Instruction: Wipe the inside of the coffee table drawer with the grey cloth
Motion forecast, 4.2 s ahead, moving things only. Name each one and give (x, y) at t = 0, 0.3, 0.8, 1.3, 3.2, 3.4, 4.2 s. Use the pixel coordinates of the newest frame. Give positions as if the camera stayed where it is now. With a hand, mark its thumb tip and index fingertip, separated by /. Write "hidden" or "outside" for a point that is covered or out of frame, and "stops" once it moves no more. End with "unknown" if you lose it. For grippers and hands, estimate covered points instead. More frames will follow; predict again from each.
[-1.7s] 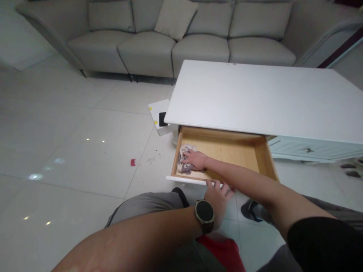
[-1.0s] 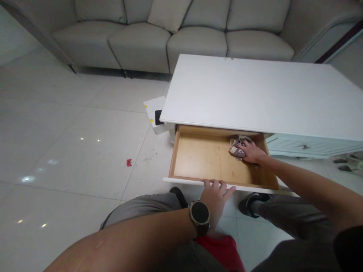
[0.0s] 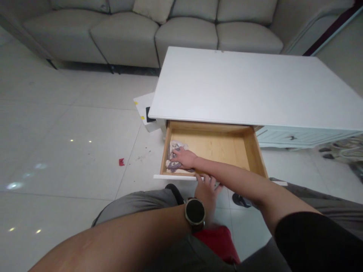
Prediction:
grey and white patterned cloth: (176, 157) (194, 150) (227, 153) (233, 155) (233, 158) (234, 155) (234, 172)
right hand: (179, 166)/(172, 161) (195, 163)/(190, 154) (232, 163)/(225, 155) (235, 166)/(228, 155) (244, 164)/(230, 158) (244, 161)/(231, 154) (240, 178)/(225, 171)

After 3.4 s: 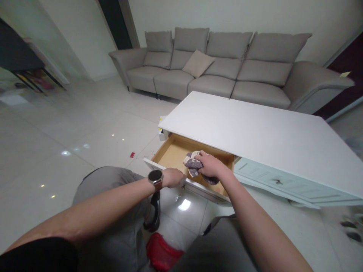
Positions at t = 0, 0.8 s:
grey and white patterned cloth: (196, 164) (197, 182)
right hand: (201, 170)/(194, 163) (198, 186)/(193, 180)

